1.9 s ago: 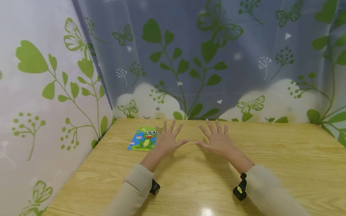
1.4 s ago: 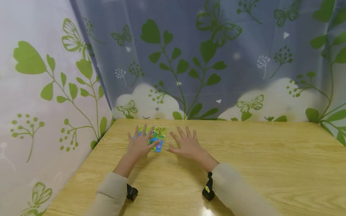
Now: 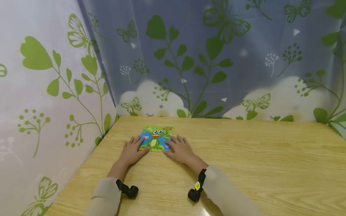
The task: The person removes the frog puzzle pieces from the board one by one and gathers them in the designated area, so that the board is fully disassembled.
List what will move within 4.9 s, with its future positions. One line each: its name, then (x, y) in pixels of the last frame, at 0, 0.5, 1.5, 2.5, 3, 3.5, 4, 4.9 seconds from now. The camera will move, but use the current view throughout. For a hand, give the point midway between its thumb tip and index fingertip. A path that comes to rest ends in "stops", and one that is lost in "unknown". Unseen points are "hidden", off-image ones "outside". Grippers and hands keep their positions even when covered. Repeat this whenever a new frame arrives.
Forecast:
frog puzzle board: (155, 139) (158, 141) (165, 147) (174, 150) (179, 153) (184, 156) (190, 159) (197, 164)
left hand: (149, 141) (151, 143) (157, 148) (166, 152) (171, 155) (176, 157) (181, 160) (187, 165)
right hand: (164, 144) (168, 146) (177, 152) (187, 158) unknown

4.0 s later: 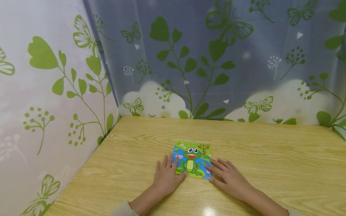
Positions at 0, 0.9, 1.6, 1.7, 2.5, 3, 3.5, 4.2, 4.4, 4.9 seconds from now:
frog puzzle board: (191, 160) (198, 165) stops
green and blue corner puzzle piece: (181, 148) (181, 148) (181, 148) (181, 148) (187, 149) (185, 150) (187, 150) (188, 150) (189, 149) (193, 149)
left hand: (182, 161) (188, 166) (183, 157) (183, 158) unknown
right hand: (205, 169) (212, 174) (192, 152) (189, 150) stops

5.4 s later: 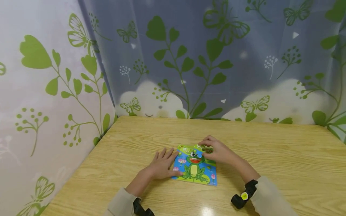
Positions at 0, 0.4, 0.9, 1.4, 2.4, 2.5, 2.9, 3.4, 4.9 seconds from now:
green and blue corner puzzle piece: (205, 149) (214, 151) (225, 153) stops
right hand: (198, 147) (213, 147) (223, 150) (224, 150) (217, 147) (212, 146) (197, 149) (194, 149) (193, 150)

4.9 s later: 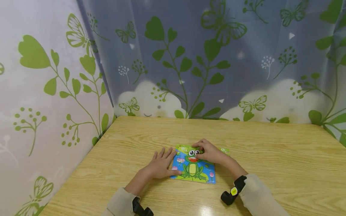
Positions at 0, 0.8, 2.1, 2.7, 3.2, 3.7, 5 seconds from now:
frog eyes puzzle piece: (194, 152) (194, 151) (234, 149) (241, 152) stops
right hand: (192, 149) (192, 148) (231, 146) (237, 149) (237, 151) (236, 151) (203, 150)

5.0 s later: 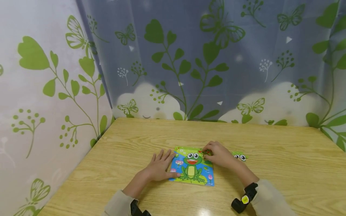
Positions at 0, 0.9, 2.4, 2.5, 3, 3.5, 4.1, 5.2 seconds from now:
apple tree puzzle piece: (205, 154) (205, 153) (207, 154) (206, 154) (206, 154) (206, 153) (225, 151) (254, 155)
right hand: (202, 152) (201, 151) (200, 153) (200, 152) (200, 152) (204, 150) (222, 148) (251, 152)

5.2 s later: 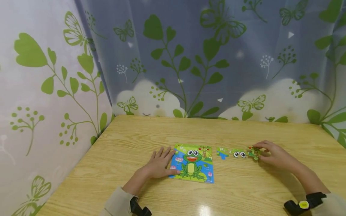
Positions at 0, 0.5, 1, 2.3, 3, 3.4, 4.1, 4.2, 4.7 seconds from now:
right hand: (251, 150) (252, 151) (252, 151) (206, 148) (182, 155) stops

